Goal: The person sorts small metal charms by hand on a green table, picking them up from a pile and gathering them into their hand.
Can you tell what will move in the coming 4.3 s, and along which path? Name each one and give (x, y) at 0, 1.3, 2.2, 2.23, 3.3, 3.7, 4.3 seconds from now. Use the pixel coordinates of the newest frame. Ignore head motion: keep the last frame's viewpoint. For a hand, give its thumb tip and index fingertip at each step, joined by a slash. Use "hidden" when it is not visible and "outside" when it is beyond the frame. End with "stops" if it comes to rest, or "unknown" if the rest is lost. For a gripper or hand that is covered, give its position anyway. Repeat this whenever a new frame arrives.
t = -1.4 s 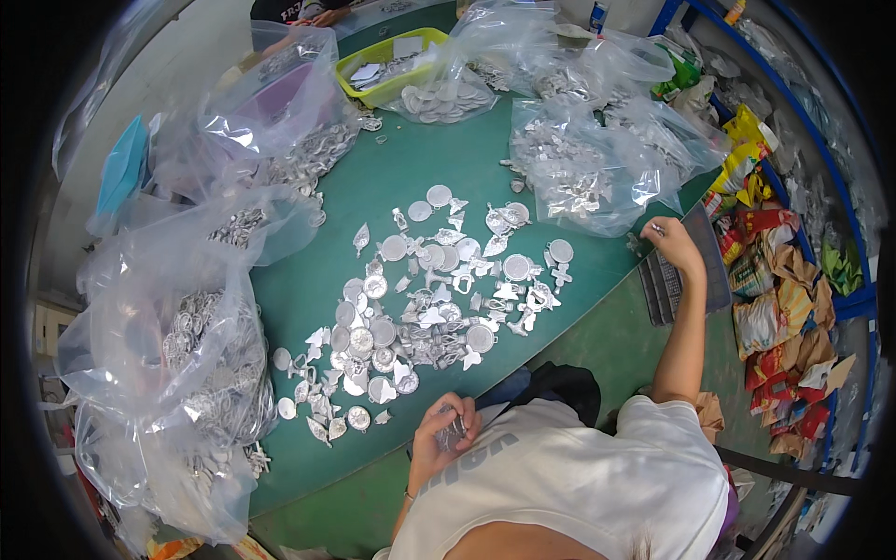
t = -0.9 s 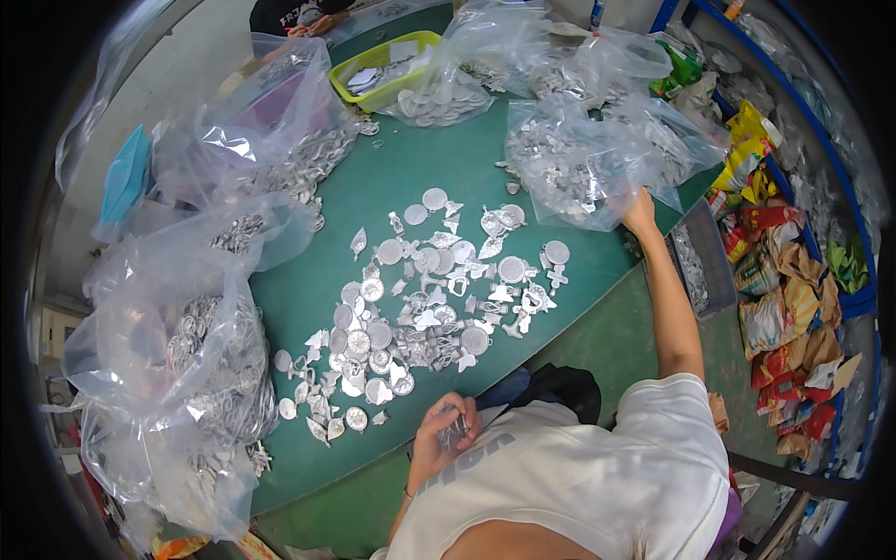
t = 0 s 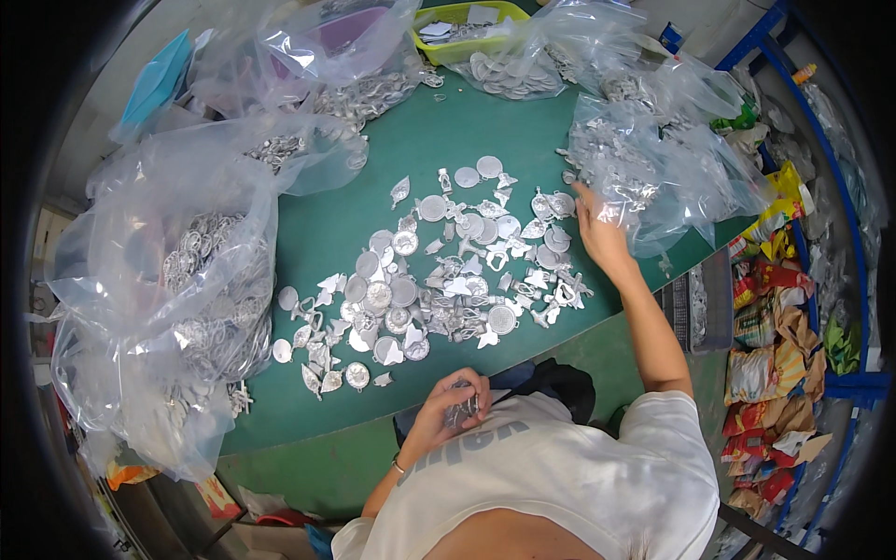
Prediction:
handful of round silver medallions: (461, 409) (465, 406) (464, 404) (464, 405) (469, 352) (458, 349) (452, 366)
left hand: (468, 388)/(474, 393) (475, 385)/(480, 392) (475, 386)/(481, 390) (475, 386)/(481, 390) (487, 335)/(489, 332) (477, 338)/(475, 343) (468, 349)/(460, 353)
right hand: (575, 205)/(574, 187) (562, 146)/(554, 160) (548, 192)/(548, 181) (548, 192)/(549, 182) (497, 311)/(497, 305) (481, 308)/(481, 310) (672, 205)/(663, 195)

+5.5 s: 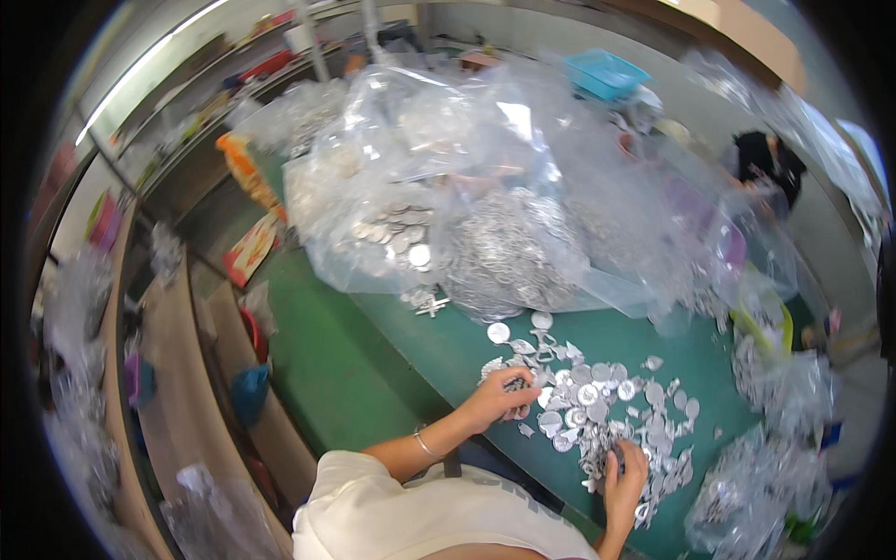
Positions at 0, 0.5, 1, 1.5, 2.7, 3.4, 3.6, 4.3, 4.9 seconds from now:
handful of round silver medallions: (515, 388) (564, 428) (433, 309) (402, 153) (320, 190) (390, 282) (471, 355) (376, 230) hidden
left hand: (540, 393)/(532, 396) (578, 449)/(571, 443) (465, 308)/(454, 309) (409, 154)/(403, 148) (328, 183)/(321, 185) (375, 243)/(393, 239) (457, 310)/(492, 306) (355, 210)/(372, 205) (436, 279)/(435, 263)
right hand: (613, 456)/(620, 444) (587, 443)/(588, 434) (578, 418)/(575, 415) (590, 418)/(584, 418) (624, 354)/(645, 329) (616, 412)/(633, 393) (594, 407)/(594, 395) (570, 422)/(566, 415) (594, 410)/(610, 397)

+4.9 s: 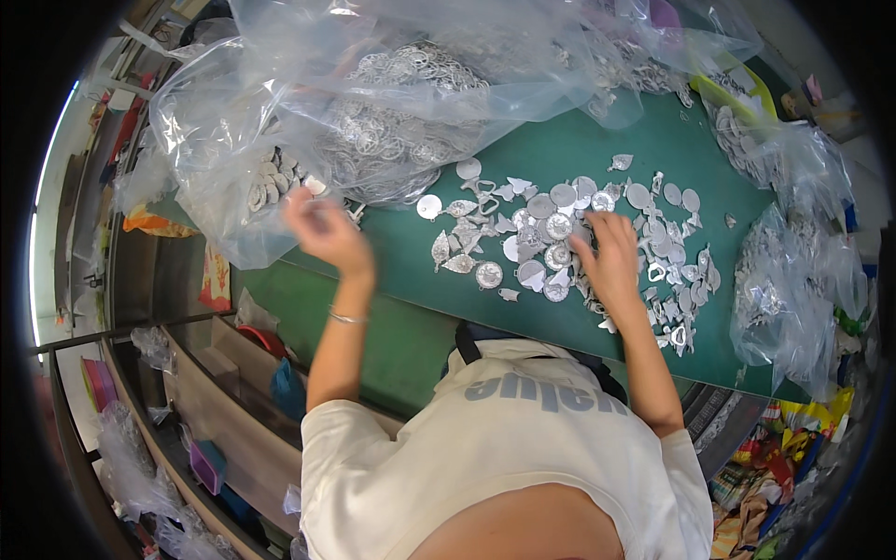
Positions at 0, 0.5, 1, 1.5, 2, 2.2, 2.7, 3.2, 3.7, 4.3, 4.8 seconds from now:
stack of round silver discs: hidden hidden (529, 228) (524, 237) (503, 280) (519, 284) (507, 278) (495, 273) (483, 267) (513, 281) (509, 287)
bunch of round embossed silver charms: hidden hidden hidden hidden hidden hidden (551, 212) (581, 234) (577, 254) (594, 247) (627, 242)
left hand: (333, 198)/(321, 185) (538, 216)/(538, 200) (521, 221)/(528, 218) (513, 238)/(516, 226) (511, 256)/(528, 257) (523, 245)/(553, 257) (516, 223)/(517, 212) (513, 223)/(516, 210) (492, 233)/(501, 240) (523, 283)/(527, 266) (531, 285)/(533, 273)
right hand: (577, 242)/(589, 222) (612, 215)/(608, 210) (565, 208)/(569, 188) (592, 189)/(588, 187) (572, 230)/(576, 226) (534, 286)/(530, 270) (552, 211)/(557, 198) (579, 251)/(578, 240) (567, 265)/(570, 253) (582, 248)/(591, 243) (610, 236)/(618, 238)

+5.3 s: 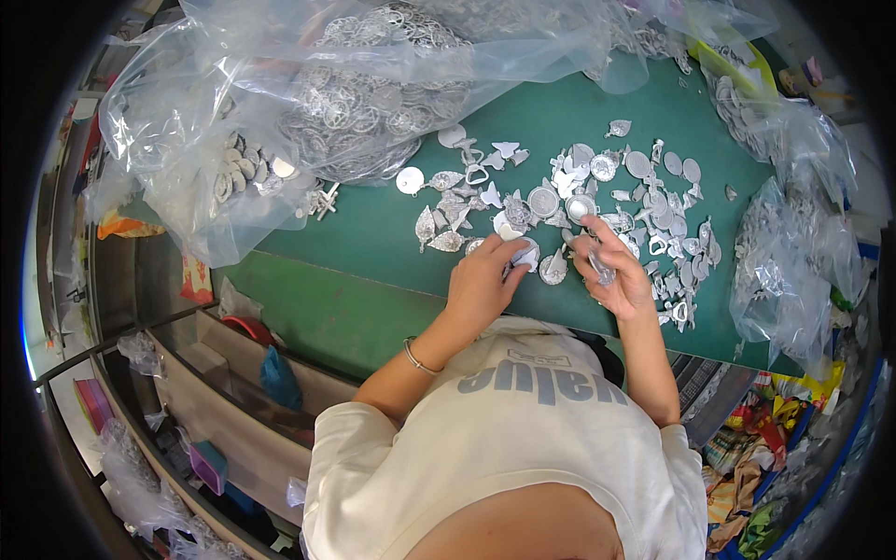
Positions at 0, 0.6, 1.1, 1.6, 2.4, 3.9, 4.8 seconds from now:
stack of round silver discs: (508, 266) (516, 254) (523, 243) (511, 231) (560, 275) (576, 298) (581, 298)
bunch of round embossed silver charms: (601, 265) (630, 252) (651, 243) (617, 174) hidden (724, 339) hidden
left hand: (528, 270)/(528, 243) (524, 265)/(522, 235) (521, 255)/(526, 228) (516, 216)/(519, 215) (575, 248)/(582, 254) (589, 314)/(608, 292) (591, 314)/(610, 292)
right hand: (596, 253)/(579, 234) (570, 254)/(573, 244) (658, 214)/(647, 213) (602, 175)/(616, 167) (659, 261)/(658, 245) (734, 313)/(733, 311) (761, 282)/(764, 283)

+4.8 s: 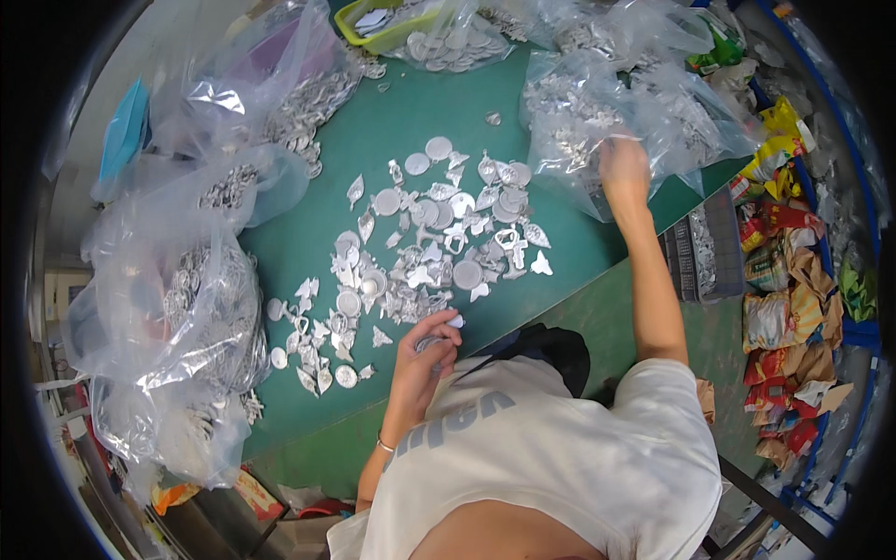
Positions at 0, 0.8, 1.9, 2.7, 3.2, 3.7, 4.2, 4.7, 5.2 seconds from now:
clear plastic bag of small silver charms: (578, 129) (578, 129) (578, 129) (589, 126) (586, 111) (579, 77) (593, 81) (603, 61) (600, 62)
stack of round silver discs: (430, 343) (430, 343) (440, 353) (443, 354) (440, 359) (467, 262) (539, 47) outside outside
bunch of round embossed silver charms: hidden (718, 207) (525, 301) hidden hidden hidden hidden hidden hidden
left hand: (449, 346)/(454, 314) (452, 343)/(455, 315) (427, 329)/(441, 314) (440, 333)/(453, 322) (439, 335)/(450, 324) (500, 251)/(482, 212) (570, 44)/(552, 51) outside outside/(569, 1)
right hand: (602, 146)/(608, 142) (720, 168)/(701, 174) (524, 257)/(508, 275) (630, 187)/(624, 178) (640, 122)/(636, 115) (606, 33)/(601, 32) (657, 112)/(654, 100) (606, 141)/(607, 123) (610, 163)/(612, 142)

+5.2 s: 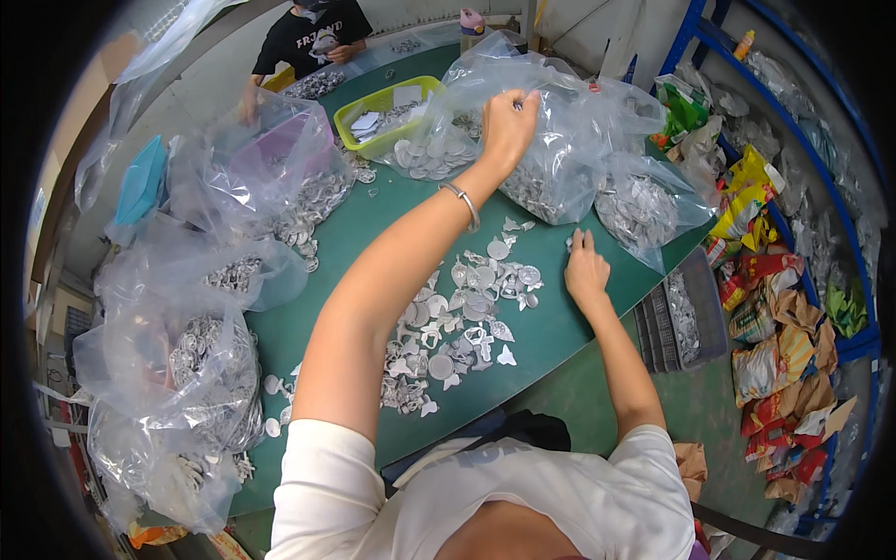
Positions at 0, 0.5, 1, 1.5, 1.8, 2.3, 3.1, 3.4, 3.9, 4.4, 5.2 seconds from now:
clear plastic bag of small silver charms: (554, 165) (551, 175) (545, 180) (548, 175) (551, 169) (544, 174) (521, 222) stops
stack of round silver discs: (517, 105) (510, 120) (493, 146) (513, 124) (524, 127) (506, 199) (419, 390) (410, 403) (412, 408) stops
bunch of round embossed silver charms: hidden hidden hidden hidden hidden hidden (479, 330) (461, 359) (462, 381) (451, 390) (465, 380)
left hand: (538, 96)/(527, 109) (531, 109)/(521, 126) (515, 135)/(509, 150) (534, 113)/(537, 136) (542, 114)/(544, 138) (529, 189)/(533, 191) (393, 364)/(418, 344) (385, 383)/(405, 362) (389, 393)/(408, 364) (398, 399)/(409, 364) (396, 395)/(414, 370)
right hand: (574, 255)/(576, 234) (517, 259)/(503, 239) (523, 261)/(518, 237) (538, 238)/(538, 229) (549, 232)/(546, 220) (502, 257)/(494, 240) (485, 289)/(457, 299) (471, 320)/(441, 326) (450, 350)/(436, 360) (431, 409)/(415, 380) (447, 347)/(441, 366)

